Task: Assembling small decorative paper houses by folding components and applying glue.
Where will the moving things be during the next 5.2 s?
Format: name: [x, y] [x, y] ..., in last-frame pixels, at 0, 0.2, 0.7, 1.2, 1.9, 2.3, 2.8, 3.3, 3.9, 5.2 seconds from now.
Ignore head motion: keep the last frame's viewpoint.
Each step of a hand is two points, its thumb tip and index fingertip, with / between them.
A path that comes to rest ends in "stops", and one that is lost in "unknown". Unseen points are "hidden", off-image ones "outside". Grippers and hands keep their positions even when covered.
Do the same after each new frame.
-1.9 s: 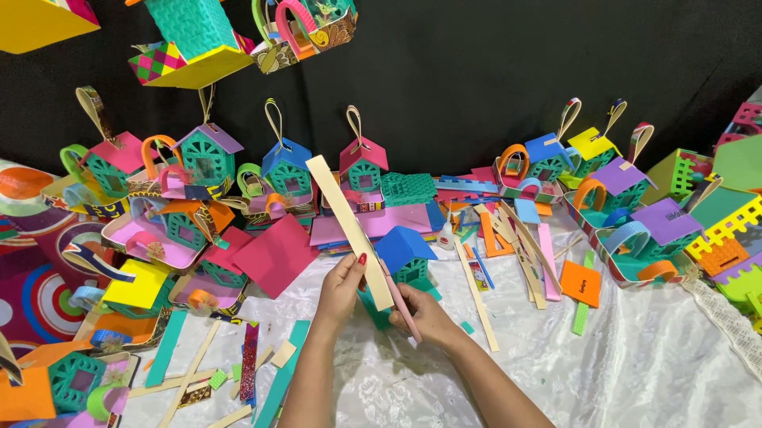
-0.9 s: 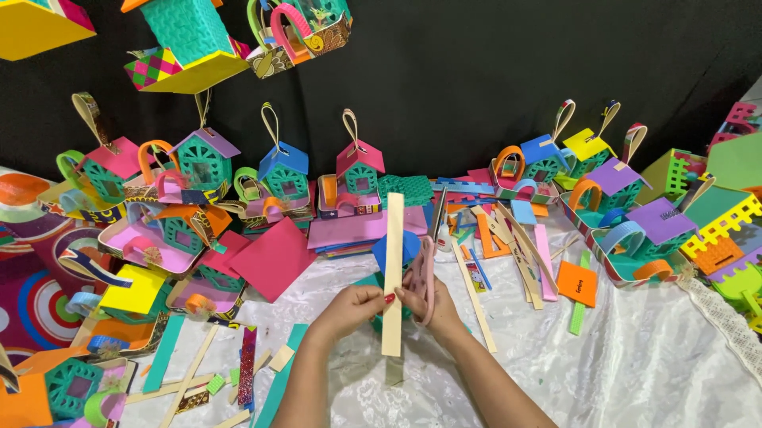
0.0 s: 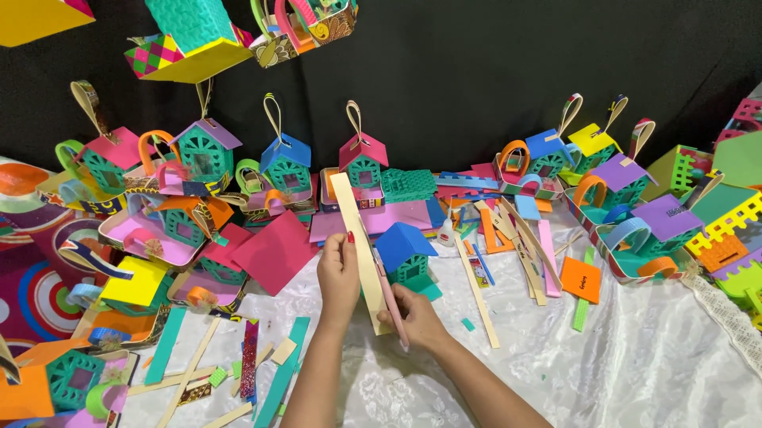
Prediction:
long beige strip with patterned back: [362, 252] [367, 253] [374, 256] [377, 266] [382, 280] [379, 288] [382, 293] [378, 299] [371, 317] [329, 308]
pink-handled scissors: [388, 295] [391, 295] [393, 292] [395, 277] [399, 282] [395, 289] [395, 286] [395, 282] [474, 256] [483, 264]
left hand: [348, 242]/[353, 243] [353, 241]/[359, 245] [358, 246]/[363, 249] [365, 250]/[370, 253] [371, 260]/[376, 269] [361, 236]/[369, 249] [365, 239]/[373, 248] [361, 244]/[372, 255] [350, 268]/[353, 260] [335, 285]/[339, 265]
right hand: [379, 311]/[392, 312] [380, 308]/[392, 311] [382, 307]/[382, 303] [383, 301]/[390, 301] [386, 297]/[393, 299] [381, 301]/[387, 301] [382, 298]/[391, 300] [382, 297]/[388, 301] [470, 270]/[491, 272] [416, 292]/[431, 279]

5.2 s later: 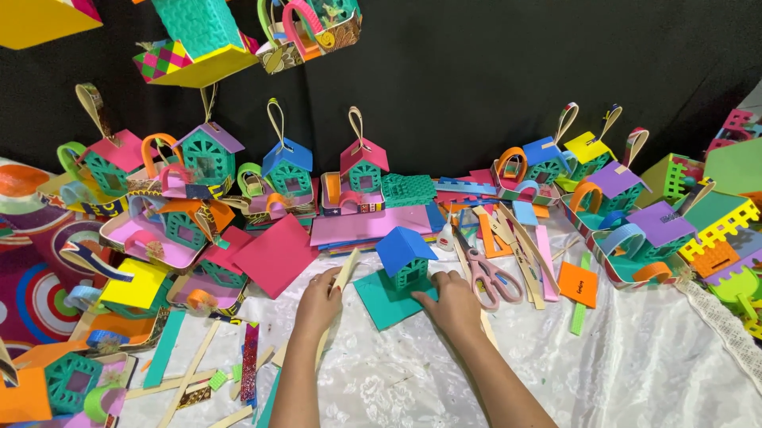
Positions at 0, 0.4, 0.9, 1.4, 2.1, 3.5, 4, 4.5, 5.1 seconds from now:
long beige strip with patterned back: [330, 311] [347, 283] [323, 304] [353, 340] [350, 347] [346, 346] [342, 343] [339, 348] [356, 328]
teal house with blue roof and flat teal base: [402, 271] [399, 273] [410, 303] [401, 278] [406, 277] [403, 278] [401, 278] [399, 277] [384, 266]
left hand: [336, 289]/[341, 269] [343, 291]/[351, 277] [325, 281]/[326, 263] [367, 304]/[372, 279] [375, 303]/[381, 289] [374, 303]/[379, 298] [371, 301]/[375, 294] [368, 296]/[373, 302] [356, 290]/[362, 278]
right hand: [417, 295]/[432, 283] [411, 304]/[430, 285] [424, 283]/[424, 264] [431, 275]/[432, 266] [432, 274]/[432, 267] [429, 271]/[430, 264] [430, 275]/[437, 264] [349, 385]/[344, 375] [362, 373]/[375, 359]

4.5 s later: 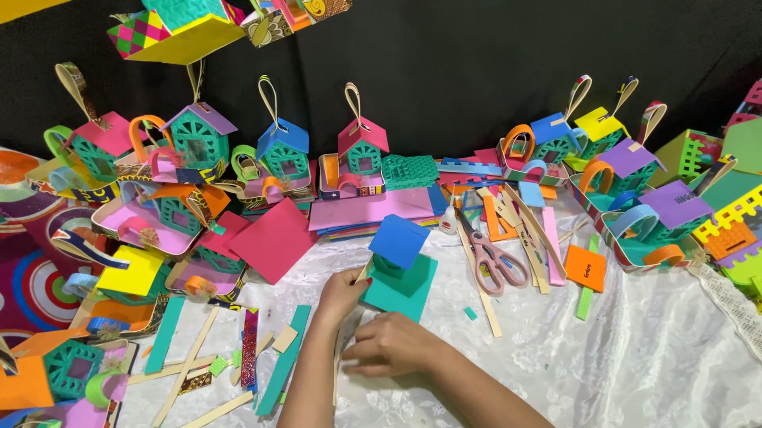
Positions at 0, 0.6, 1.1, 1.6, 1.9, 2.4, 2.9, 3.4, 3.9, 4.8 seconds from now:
long beige strip with patterned back: [339, 333] [356, 313] [376, 298] [377, 306] [376, 305] [361, 323] [371, 318] [386, 320] [371, 315] [371, 317]
teal house with blue roof and flat teal base: [399, 262] [384, 250] [379, 250] [380, 252] [385, 244] [387, 220] stops
small white glue bottle: [449, 220] [449, 220] [449, 220] [449, 220] [449, 220] [449, 220] [452, 218] [451, 219] [451, 213] [418, 240]
left hand: [368, 280]/[373, 287] [356, 275]/[362, 263] [360, 279]/[363, 270] [351, 269]/[351, 258] [349, 265]/[350, 256] [349, 251]/[360, 250] [370, 257]/[358, 235] [408, 267]/[372, 233] [398, 257]/[364, 214] [401, 264]/[354, 217]
right hand: [348, 372]/[343, 362] [361, 359]/[375, 345] [408, 287]/[404, 284] [404, 297]/[401, 271] [415, 280]/[405, 266] [415, 271]/[408, 261] [451, 231]/[464, 218] [459, 227]/[483, 214] [436, 213]/[457, 204] [405, 243]/[405, 245]

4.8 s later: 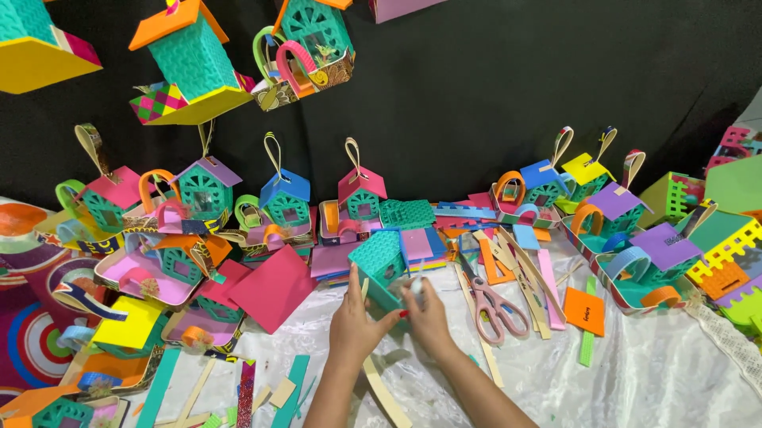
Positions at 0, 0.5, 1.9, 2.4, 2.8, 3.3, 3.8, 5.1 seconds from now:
long beige strip with patterned back: [370, 369] [360, 369] [348, 370] [355, 370] stops
teal house with blue roof and flat teal base: [383, 264] [390, 274] [401, 304] [407, 305] stops
small white glue bottle: [417, 287] [429, 269] [441, 258] [451, 254] [451, 254] [444, 257] [445, 256] [452, 256]
left hand: [401, 312]/[352, 264] [369, 318]/[364, 272] [352, 304]/[352, 295] [359, 305]/[357, 298] stops
right hand: [403, 290]/[403, 291] [416, 278]/[418, 268] [445, 258]/[446, 242] [464, 252]/[468, 230] [460, 252]/[465, 227] [451, 255]/[453, 230] [453, 254]/[457, 230] [460, 253]/[463, 228]

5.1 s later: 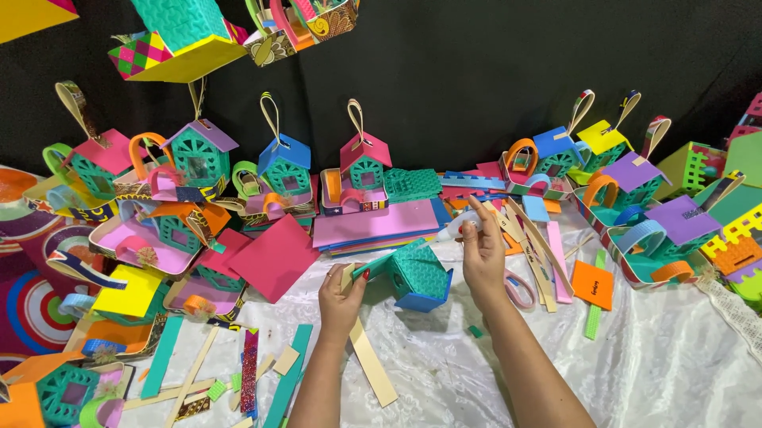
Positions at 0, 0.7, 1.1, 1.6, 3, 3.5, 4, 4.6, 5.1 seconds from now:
long beige strip with patterned back: [360, 340] [360, 340] [360, 339] [359, 339] [359, 338] [358, 339] [353, 336] [319, 315] [312, 325]
small white glue bottle: [460, 226] [458, 225] [457, 226] [446, 229] [458, 226] [478, 222] [479, 217] [454, 228] [455, 234]
left hand: [364, 277]/[362, 269] [365, 277]/[363, 269] [365, 277]/[363, 270] [364, 278]/[362, 266] [363, 277]/[363, 267] [363, 278]/[361, 266] [338, 274]/[354, 259] [319, 255]/[321, 244] [345, 258]/[357, 233]
right hand: [468, 224]/[472, 197] [468, 223]/[472, 198] [466, 223]/[470, 199] [454, 226]/[457, 205] [464, 223]/[468, 201] [493, 218]/[496, 207] [485, 226]/[489, 225] [445, 235]/[449, 225] [450, 242]/[465, 221]

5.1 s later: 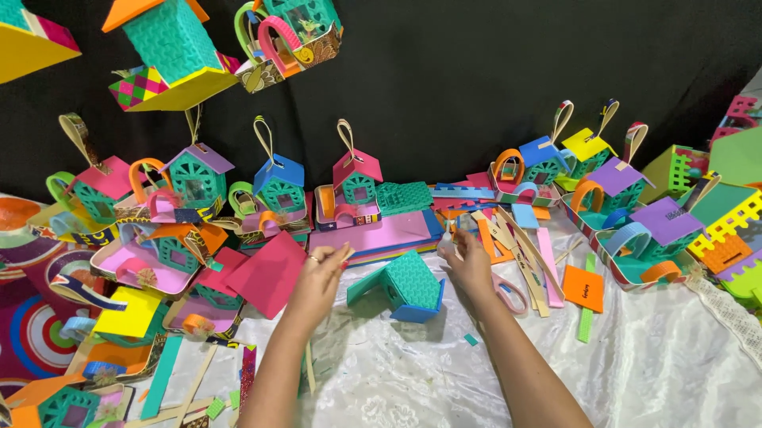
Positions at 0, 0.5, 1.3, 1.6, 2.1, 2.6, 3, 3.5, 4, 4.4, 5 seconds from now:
long beige strip with patterned back: [308, 339] [372, 274] [374, 271] [373, 274] [372, 272] [374, 273] [376, 275] [376, 270] [380, 272] stops
left hand: [339, 272]/[350, 247] [381, 286]/[390, 259] [377, 281]/[381, 262] [375, 284]/[379, 269] stops
right hand: [442, 252]/[456, 231] [402, 263]/[401, 247] [400, 270]/[390, 253] [398, 270]/[388, 256] [399, 269]/[390, 256] [401, 269]/[389, 257] [400, 268]/[389, 255] [403, 265]/[392, 253] [401, 266]/[391, 253] [398, 267]/[389, 257] [396, 268]/[390, 263]

